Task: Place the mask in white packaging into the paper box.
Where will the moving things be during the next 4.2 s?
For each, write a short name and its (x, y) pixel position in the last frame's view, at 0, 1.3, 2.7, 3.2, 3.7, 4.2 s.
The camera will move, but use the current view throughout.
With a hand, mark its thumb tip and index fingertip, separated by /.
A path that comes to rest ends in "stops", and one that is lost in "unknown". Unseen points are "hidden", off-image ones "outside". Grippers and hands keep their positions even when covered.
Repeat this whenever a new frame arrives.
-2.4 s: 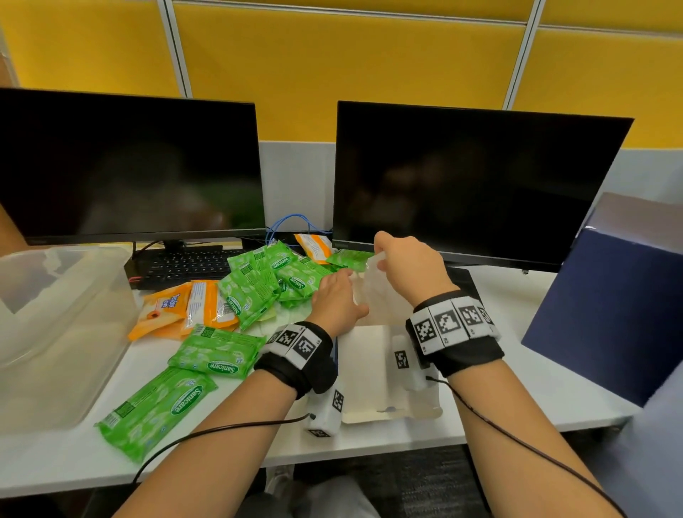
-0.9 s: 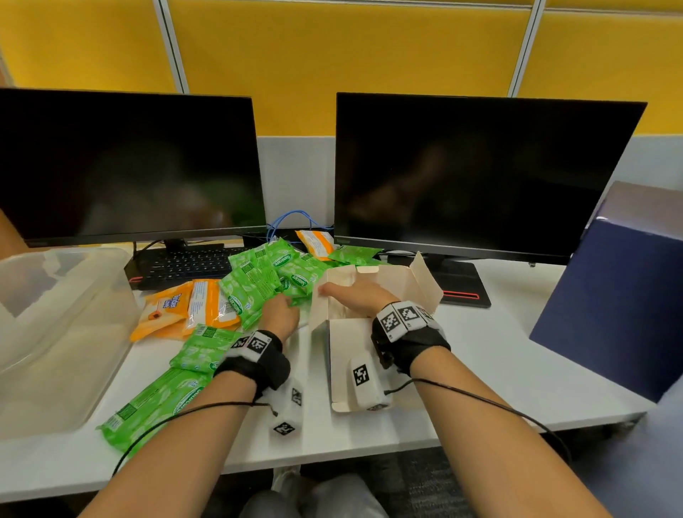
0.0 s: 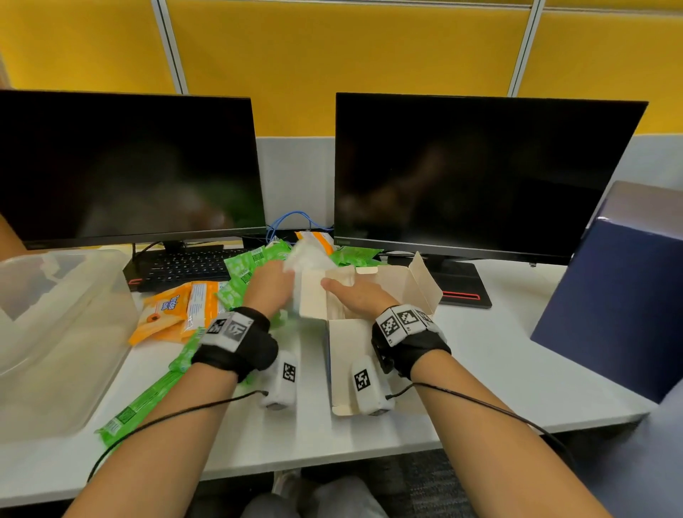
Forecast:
white and blue paper box: (370, 329) (374, 333) (371, 327) (370, 324) (372, 323) (407, 317)
mask in white packaging: (306, 263) (361, 242) hidden hidden hidden hidden
left hand: (286, 268)/(283, 277) (380, 285)/(358, 278) (315, 269)/(320, 274) unknown
right hand: (322, 278)/(347, 280) (366, 257)/(380, 246) (327, 273)/(347, 293) (326, 280)/(350, 294) (335, 280)/(356, 296) (390, 277)/(404, 285)

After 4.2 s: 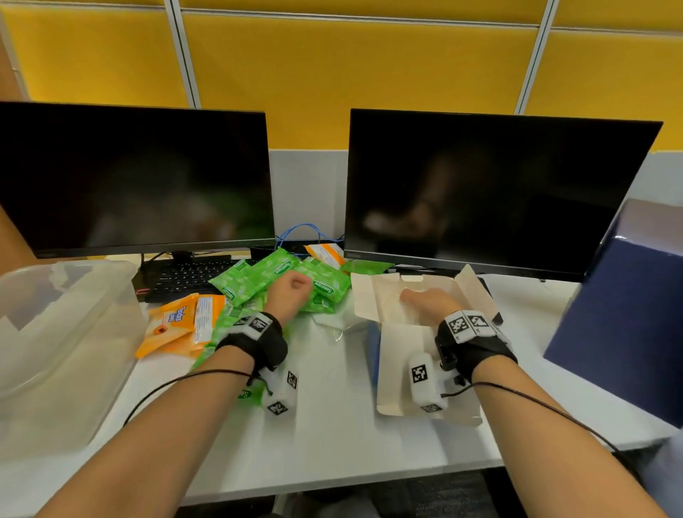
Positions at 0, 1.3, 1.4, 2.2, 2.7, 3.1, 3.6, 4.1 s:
white and blue paper box: (419, 333) (400, 337) (376, 339) (367, 348) stops
mask in white packaging: hidden (328, 207) (360, 222) (361, 249) (373, 234) (396, 288) hidden hidden
mask in white packaging: hidden (312, 217) (342, 230) (344, 256) (333, 259) (330, 253) (349, 251) (352, 256)
left hand: (309, 288)/(311, 285) (313, 239)/(310, 228) (341, 250)/(340, 240) (345, 277)/(341, 269) (334, 281)/(334, 296) (328, 275)/(327, 282) (339, 276)/(331, 259) (344, 280)/(339, 264)
right hand: (403, 292)/(415, 301) (365, 295)/(376, 297) (354, 301)/(362, 299) (359, 271)/(352, 280) (387, 264)/(398, 262) (421, 251)/(411, 250) (384, 316)/(385, 314) (361, 284)/(357, 285)

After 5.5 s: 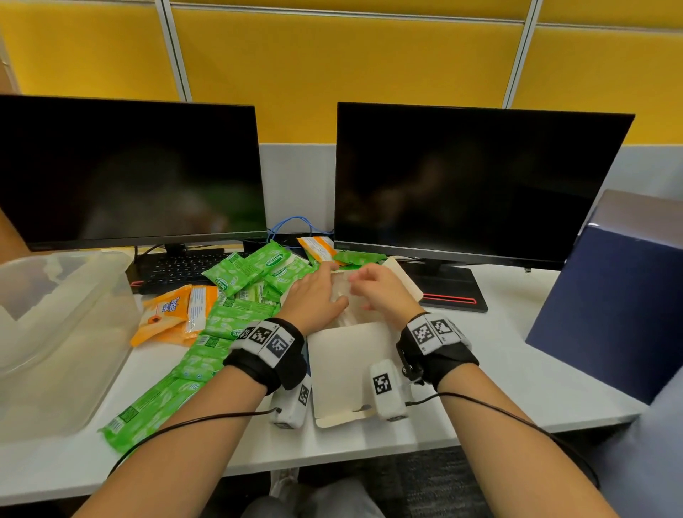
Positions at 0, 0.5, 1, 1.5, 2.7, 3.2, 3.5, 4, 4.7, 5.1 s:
white and blue paper box: (354, 333) (356, 333) (377, 318) (373, 315) (372, 314) (373, 313) (373, 313) (347, 325) (345, 337) (347, 329)
mask in white packaging: hidden hidden hidden (297, 262) (298, 264) (295, 263) (297, 259) (333, 236) (347, 284) (366, 260)
green wipes pack: (229, 274) (229, 274) (229, 274) (229, 274) (229, 274) (220, 273) (214, 277) stops
left hand: (344, 294)/(337, 266) (309, 271)/(304, 261) (309, 294)/(314, 296) (292, 273)/(288, 281) (286, 268)/(285, 269) (292, 288)/(283, 287) (284, 254)/(285, 251) (281, 219)/(283, 216) (312, 277)/(318, 275) (328, 284)/(323, 299)
right hand: (351, 281)/(346, 279) (323, 279)/(335, 304) (345, 277)/(363, 279) (334, 271)/(354, 272) (338, 270)/(363, 270) (338, 271)/(357, 271) (338, 271)/(358, 271) (328, 261)/(320, 277) (355, 263)/(345, 261) (379, 244)/(377, 240)

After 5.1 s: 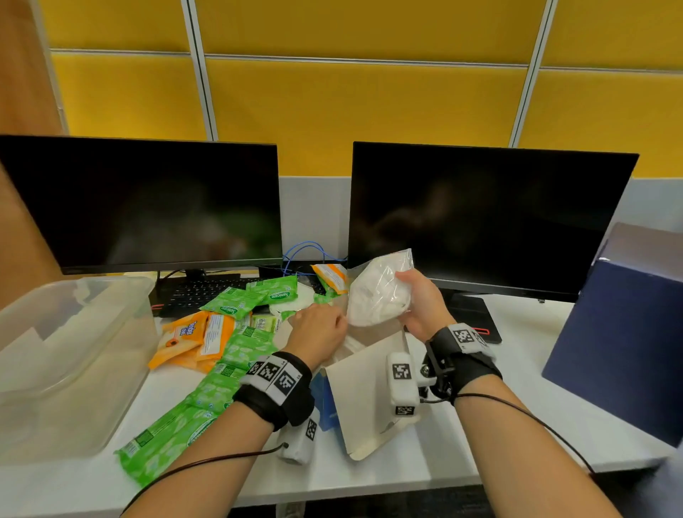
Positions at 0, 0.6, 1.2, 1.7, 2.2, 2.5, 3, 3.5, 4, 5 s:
white and blue paper box: (361, 358) (361, 350) (356, 346) (354, 346) (353, 344) (352, 345) (355, 347) (357, 348) (359, 348) (387, 354)
mask in white packaging: (379, 289) (355, 311) hidden hidden hidden hidden hidden hidden hidden hidden
mask in white packaging: (292, 302) hidden hidden hidden hidden (306, 273) (349, 259) (369, 264) (385, 267) hidden
left hand: (342, 312)/(337, 326) (327, 304)/(319, 291) (318, 291)/(328, 293) (285, 304)/(286, 313) (288, 299)/(280, 303) (291, 271)/(293, 270) (334, 275)/(339, 260) (372, 324)/(367, 315) (368, 323)/(363, 307) (356, 294)/(355, 292)
right hand: (392, 274)/(390, 270) (369, 311)/(371, 310) (323, 303)/(346, 313) (328, 306)/(353, 316) (329, 306)/(353, 318) (332, 300)/(349, 311) (376, 255)/(347, 282) (366, 270)/(361, 285) (384, 267)/(398, 249) (360, 295)/(385, 270)

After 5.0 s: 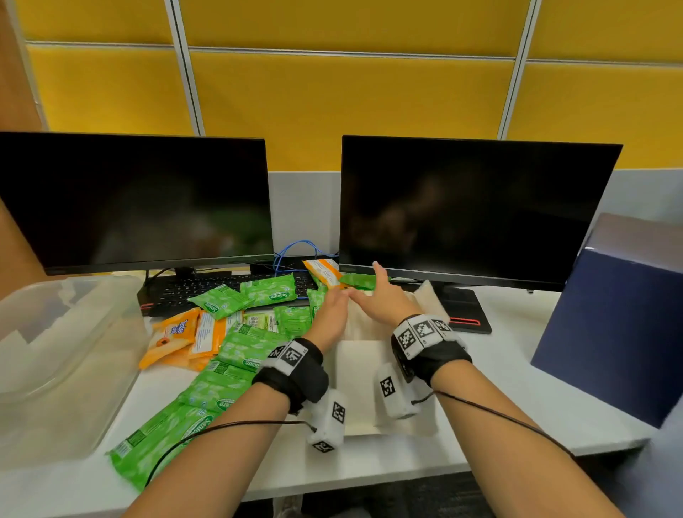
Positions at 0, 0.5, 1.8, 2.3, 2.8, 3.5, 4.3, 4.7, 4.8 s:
white and blue paper box: (380, 347) (443, 340) (425, 337) (427, 336) (410, 338) (358, 351) stops
mask in white packaging: hidden hidden hidden (327, 277) (275, 276) (350, 257) (400, 293) (401, 291) (394, 293)
green wipes pack: (293, 319) (294, 320) (332, 359) stops
left hand: (348, 289)/(347, 286) (333, 326)/(318, 307) (351, 293)/(338, 296) (311, 271)/(309, 264) (257, 276)/(260, 272) (323, 273)/(333, 257) (375, 320)/(368, 296) stops
right hand: (352, 289)/(376, 264) (390, 298)/(421, 284) (375, 291)/(401, 280) (376, 291)/(402, 282) (356, 295)/(384, 283) (403, 238)/(381, 259) (398, 264)/(394, 250) (407, 268)/(403, 244) (400, 265)/(389, 245)

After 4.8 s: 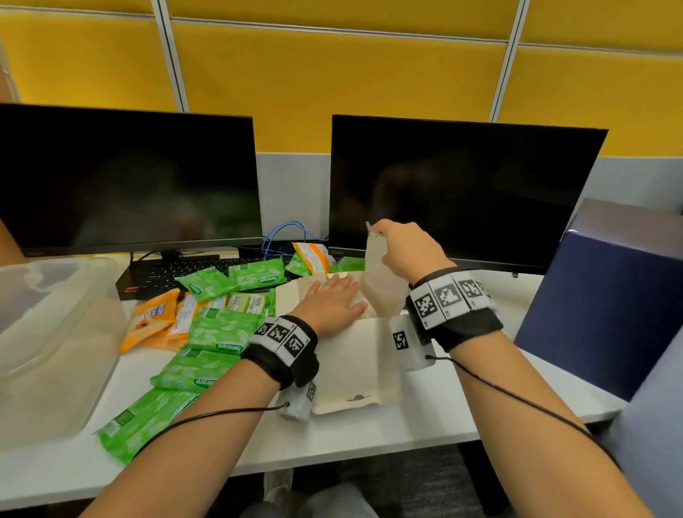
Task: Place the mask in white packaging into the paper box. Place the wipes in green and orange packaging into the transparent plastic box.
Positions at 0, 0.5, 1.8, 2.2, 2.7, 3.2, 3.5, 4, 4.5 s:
white and blue paper box: (347, 329) (350, 327) (392, 324) (401, 311) stops
green wipes pack: (144, 424) (144, 424) (171, 422) (190, 407) (164, 291) hidden hidden hidden hidden
green wipes pack: (194, 370) (194, 370) (194, 370) (218, 371) (166, 287) hidden hidden hidden hidden
green wipes pack: (222, 331) (222, 331) (222, 331) (234, 325) (296, 263) hidden hidden hidden hidden
green wipes pack: hidden hidden hidden hidden (244, 311) (279, 288) (271, 251) (311, 280) (289, 286)
pale green wipes pack: (245, 304) (245, 304) (245, 304) (245, 303) (244, 300) (242, 298) (250, 269) (254, 302) (254, 302)
orange wipes pack: (185, 316) (185, 316) (185, 316) (185, 316) (185, 316) (193, 303) (213, 290) (227, 289) (204, 312)
left hand: (363, 301)/(357, 278) (335, 283)/(338, 269) (191, 386)/(163, 375) (215, 413)/(205, 345) (187, 297)/(173, 264) (227, 347)/(209, 309) (216, 301)/(204, 289) (206, 292)/(201, 256) (240, 307)/(258, 272)
right hand: (389, 246)/(378, 226) (381, 264)/(369, 255) (406, 269)/(412, 241) (236, 352)/(232, 306) (281, 291)/(294, 277) (242, 340)/(237, 291) (269, 265)/(273, 257) (319, 273)/(336, 279) (278, 330)/(298, 321)

